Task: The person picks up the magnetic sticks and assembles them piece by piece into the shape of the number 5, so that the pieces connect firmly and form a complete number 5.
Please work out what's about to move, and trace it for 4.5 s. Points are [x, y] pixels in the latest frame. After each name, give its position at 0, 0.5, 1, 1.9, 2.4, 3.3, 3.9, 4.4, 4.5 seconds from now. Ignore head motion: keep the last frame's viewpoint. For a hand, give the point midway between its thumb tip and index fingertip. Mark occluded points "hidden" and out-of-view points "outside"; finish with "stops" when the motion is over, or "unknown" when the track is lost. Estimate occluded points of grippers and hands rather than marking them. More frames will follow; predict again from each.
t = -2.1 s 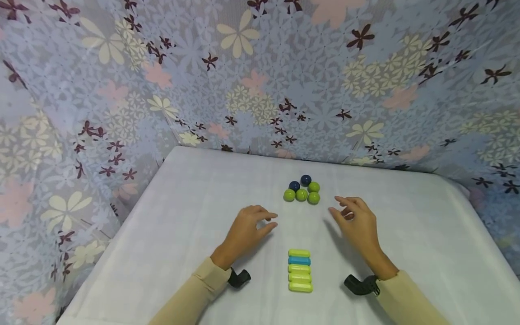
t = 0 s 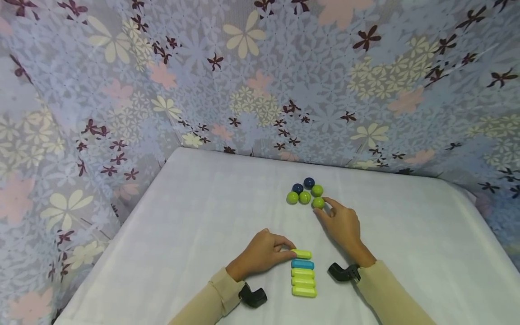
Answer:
lime green magnetic stick: [301, 254] [300, 246] [299, 238] [301, 242] [302, 242] stops
green magnetic ball: [318, 203] [325, 219] [324, 242] [318, 246] [318, 245] [321, 242] stops
left hand: [303, 251] [301, 243] [301, 238] [303, 240] [303, 239] [296, 217] [302, 196] [301, 199] [301, 200]
right hand: [325, 203] [331, 219] [331, 241] [324, 246] [325, 245] [328, 243] stops

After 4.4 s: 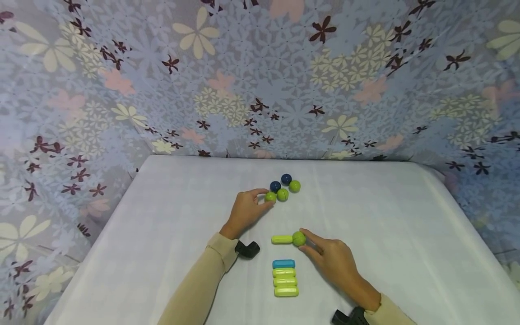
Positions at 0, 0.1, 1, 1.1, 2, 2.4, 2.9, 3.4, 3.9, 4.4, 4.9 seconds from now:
green magnetic ball: [271, 197] [270, 199] [261, 235] stops
blue magnetic stick: [284, 264] [284, 264] [284, 264] [284, 264] [284, 264] [284, 264] [284, 264] [283, 263] [282, 263] [270, 259] [252, 249]
left hand: [278, 197] [278, 198] [269, 235] [270, 237] [273, 237] [274, 236] [282, 259] [283, 261] [282, 262] [271, 261] [254, 252]

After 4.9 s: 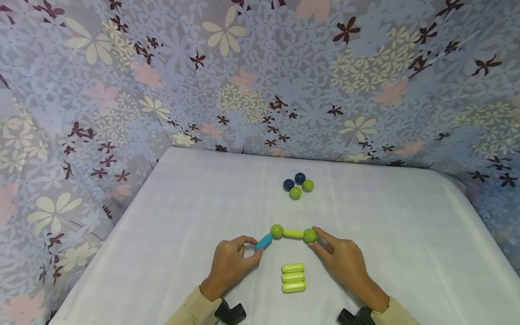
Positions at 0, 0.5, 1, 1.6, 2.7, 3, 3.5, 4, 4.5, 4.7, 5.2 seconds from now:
lime green magnetic stick: [293, 234] [293, 232] [293, 231] [292, 229] [292, 229] [292, 224] [293, 218] stops
green magnetic ball: [310, 236] [309, 235] [310, 232] [308, 229] [308, 229] [308, 225] [308, 219] stops
green magnetic ball: [277, 231] [276, 229] [277, 230] [276, 228] [276, 228] [276, 225] [277, 219] stops
blue magnetic stick: [264, 243] [273, 244] [274, 248] [275, 245] [274, 245] [275, 241] [276, 234] stops
green magnetic ball: [295, 193] [295, 193] [295, 193] [295, 193] [294, 192] [299, 194] [307, 203] [283, 249] [279, 251] stops
left hand: [266, 246] [278, 251] [282, 224] [283, 226] [282, 226] [282, 222] [284, 216] stops
right hand: [317, 235] [316, 236] [316, 231] [323, 220] [300, 192] [305, 193] [314, 203] [289, 247] [284, 251] stops

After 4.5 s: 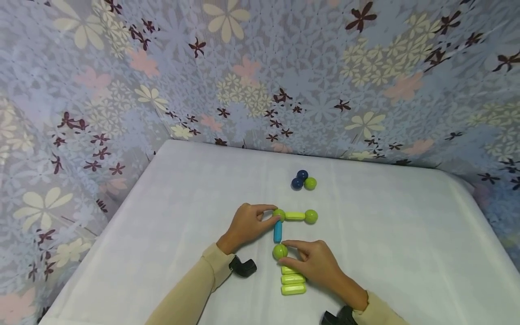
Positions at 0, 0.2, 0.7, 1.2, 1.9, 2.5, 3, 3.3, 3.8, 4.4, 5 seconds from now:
lime green magnetic stick: [290, 270] [290, 270] [290, 270] [290, 270] [290, 270] [290, 270] [292, 270] [295, 263] [299, 251] stops
left hand: [286, 213] [286, 212] [286, 212] [286, 211] [282, 230] [289, 248] stops
right hand: [286, 252] [285, 250] [286, 248] [287, 248] [302, 237] [305, 265] [304, 267] [307, 262] [311, 251] [310, 251] [331, 221]

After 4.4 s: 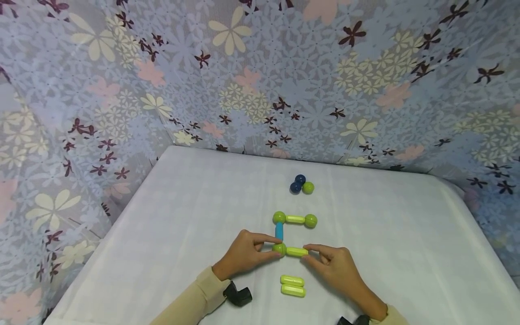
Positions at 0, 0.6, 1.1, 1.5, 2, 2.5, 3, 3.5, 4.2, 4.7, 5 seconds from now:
green magnetic ball: [308, 188] [308, 188] [308, 188] [308, 188] [315, 189] [330, 220] [321, 249] [316, 253] stops
right hand: [308, 251] [328, 223] [320, 188] [314, 186] [322, 188] [338, 220] [328, 248] [323, 252] [323, 250] [310, 269] [307, 277]

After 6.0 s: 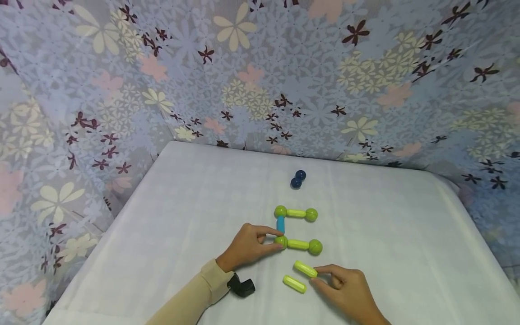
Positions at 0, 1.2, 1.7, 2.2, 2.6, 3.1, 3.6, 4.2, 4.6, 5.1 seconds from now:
lime green magnetic stick: [306, 269] [318, 263] stops
dark blue magnetic ball: [296, 182] [296, 182] [296, 182] [296, 182] [296, 182] [296, 182] [296, 182] [296, 182] [293, 183] [280, 203]
left hand: [290, 241] [290, 241] [290, 240] [289, 241] [289, 240] [289, 237] [292, 206] [302, 182] [300, 185] [288, 203]
right hand: [317, 274] [323, 274] [327, 262] [322, 240] stops

